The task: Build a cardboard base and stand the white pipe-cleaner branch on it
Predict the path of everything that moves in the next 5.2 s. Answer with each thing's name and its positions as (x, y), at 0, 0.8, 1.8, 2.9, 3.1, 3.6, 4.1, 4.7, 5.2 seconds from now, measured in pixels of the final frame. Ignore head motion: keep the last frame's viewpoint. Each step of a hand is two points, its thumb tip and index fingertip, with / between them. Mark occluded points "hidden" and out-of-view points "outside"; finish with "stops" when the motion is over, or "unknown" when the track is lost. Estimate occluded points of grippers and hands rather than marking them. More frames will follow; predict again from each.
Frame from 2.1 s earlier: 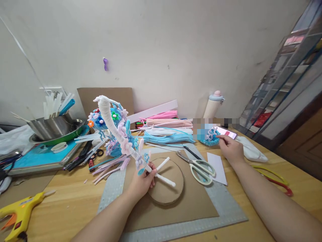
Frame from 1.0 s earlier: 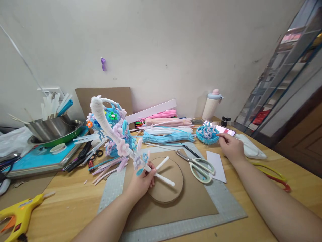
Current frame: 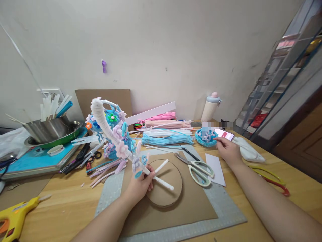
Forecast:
white pipe-cleaner branch with flowers: (121, 147) (125, 146) (103, 154) (121, 146) (122, 145) (123, 146) (87, 148) (116, 131) (115, 120)
white pipe cleaner: hidden hidden hidden (169, 141) (166, 129) (193, 161) (193, 167) (189, 177) (196, 182)
white pipe cleaner: hidden hidden hidden (169, 142) (166, 130) (194, 161) (199, 169) (206, 172) (206, 172)
left hand: (157, 172)/(153, 174) (156, 173)/(153, 176) (153, 173)/(153, 178) (155, 174)/(152, 177) (155, 174)/(153, 177) (156, 174)/(153, 178) (152, 170)/(150, 175) (161, 166)/(157, 171) (165, 163)/(161, 169)
right hand: (218, 142)/(214, 140) (179, 142)/(175, 140) (160, 130)/(160, 126) (154, 142)/(154, 140) (153, 128)/(152, 130) (177, 153)/(177, 157) (179, 157)/(170, 151) (169, 177)/(158, 171) (169, 180)/(163, 176)

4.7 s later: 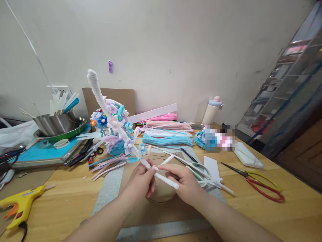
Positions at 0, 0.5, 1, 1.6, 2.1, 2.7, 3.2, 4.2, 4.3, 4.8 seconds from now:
white pipe-cleaner branch with flowers: (118, 129) (119, 119) (129, 119) (129, 123) (123, 133) (135, 129) (136, 128) (158, 130) (151, 130) (127, 128)
white pipe cleaner: (185, 176) (191, 181) (194, 181) (194, 188) (195, 190) (194, 192) (196, 197) (170, 176) (166, 178) (160, 178)
left hand: (159, 164)/(155, 169) (162, 161)/(159, 167) (166, 167)/(164, 166) (164, 167)/(163, 170) (165, 166)/(162, 166) (162, 173)/(160, 175) (155, 171)/(155, 173) (162, 188)/(164, 187) (162, 188)/(163, 188) (160, 178)/(157, 179)
right hand: (166, 175)/(156, 168) (165, 177)/(160, 173) (166, 168)/(165, 170) (165, 166)/(164, 170) (165, 166)/(164, 169) (161, 169)/(162, 177) (160, 181)/(157, 185) (166, 180)/(165, 182) (166, 180)/(164, 182) (164, 179)/(163, 185)

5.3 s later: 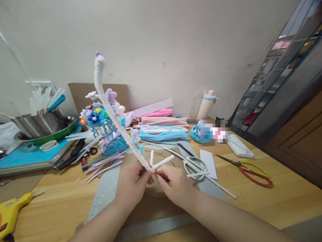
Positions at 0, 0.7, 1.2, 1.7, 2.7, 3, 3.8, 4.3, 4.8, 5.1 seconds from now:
white pipe-cleaner branch with flowers: (117, 122) (152, 129) (130, 128) (139, 122) (138, 124) (146, 124) (146, 126) (134, 130) (131, 126) (153, 126)
white pipe cleaner: (154, 170) (160, 171) (156, 171) (157, 172) (158, 171) (159, 177) (158, 173) (157, 172) (156, 170) (158, 173)
left hand: (153, 169)/(152, 171) (158, 183)/(161, 183) (156, 171)/(153, 173) (154, 173)/(155, 175) (155, 173)/(154, 174) (158, 181)/(156, 182) (158, 175)/(157, 176) (157, 172)/(154, 173) (154, 169)/(154, 169) (157, 179)/(159, 179)
right hand: (159, 174)/(157, 180) (164, 177)/(160, 180) (156, 173)/(157, 179) (162, 173)/(161, 176) (163, 172)/(161, 175) (163, 174)/(162, 175) (163, 173)/(161, 176) (159, 173)/(161, 174) (161, 176)/(158, 180) (163, 172)/(160, 175)

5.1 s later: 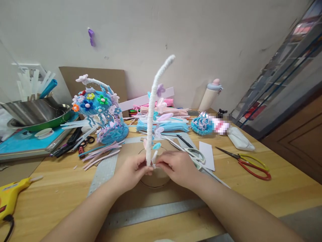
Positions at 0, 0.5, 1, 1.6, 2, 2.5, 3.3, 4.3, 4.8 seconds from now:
white pipe-cleaner branch with flowers: (150, 116) (140, 114) (137, 116) (140, 118) (125, 119) (147, 114) (128, 117) (140, 123) (141, 115)
left hand: (153, 169)/(155, 169) (154, 168)/(151, 168) (151, 160)/(149, 162) (153, 168)/(149, 168) (150, 156)/(147, 159) (154, 170)/(153, 171) (149, 157)/(148, 158) (151, 159)/(150, 161) (151, 160)/(150, 162)
right hand: (159, 163)/(156, 166) (156, 165)/(156, 166) (157, 167)/(155, 173) (155, 167)/(156, 168) (156, 165)/(151, 170) (156, 167)/(156, 168) (152, 164)/(148, 167) (154, 162)/(152, 163) (158, 165)/(158, 169)

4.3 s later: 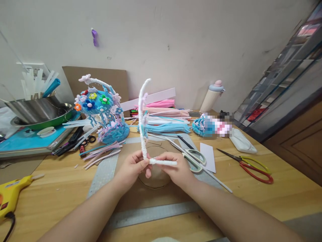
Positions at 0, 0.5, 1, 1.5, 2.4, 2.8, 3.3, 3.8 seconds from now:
white pipe-cleaner branch with flowers: (141, 123) (142, 115) (147, 118) (131, 115) (123, 114) (147, 117) (127, 121) (149, 119)
left hand: (151, 160)/(150, 161) (152, 161)/(150, 163) (152, 166)/(150, 167) (150, 156)/(148, 158) (150, 156)/(147, 157) (155, 167)/(152, 167) (149, 154)/(146, 155) (153, 166)/(150, 167)
right hand: (155, 162)/(153, 163) (159, 166)/(159, 170) (153, 166)/(155, 166) (156, 169)/(155, 174) (157, 167)/(154, 171) (158, 162)/(159, 163) (156, 166)/(152, 170) (159, 162)/(157, 163)

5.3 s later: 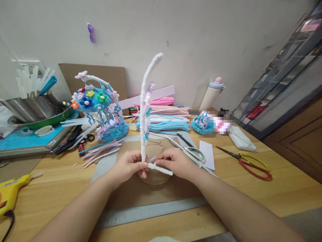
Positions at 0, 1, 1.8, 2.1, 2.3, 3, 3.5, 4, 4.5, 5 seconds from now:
white pipe-cleaner branch with flowers: (143, 113) (136, 116) (145, 117) (141, 117) (145, 117) (136, 119) (137, 119) (141, 115) (139, 116) (150, 112)
white pipe cleaner: (152, 165) (152, 157) (156, 168) (156, 165) (154, 164) (153, 161) (153, 160) (155, 163) (154, 162) (156, 168)
right hand: (156, 162)/(153, 163) (157, 159)/(155, 157) (158, 171)/(155, 168) (156, 166)/(156, 165) (155, 165)/(158, 169) (157, 158)/(158, 160) (156, 160)/(154, 162) (159, 166)/(155, 168) (156, 164)/(155, 167) (160, 172)/(160, 175)

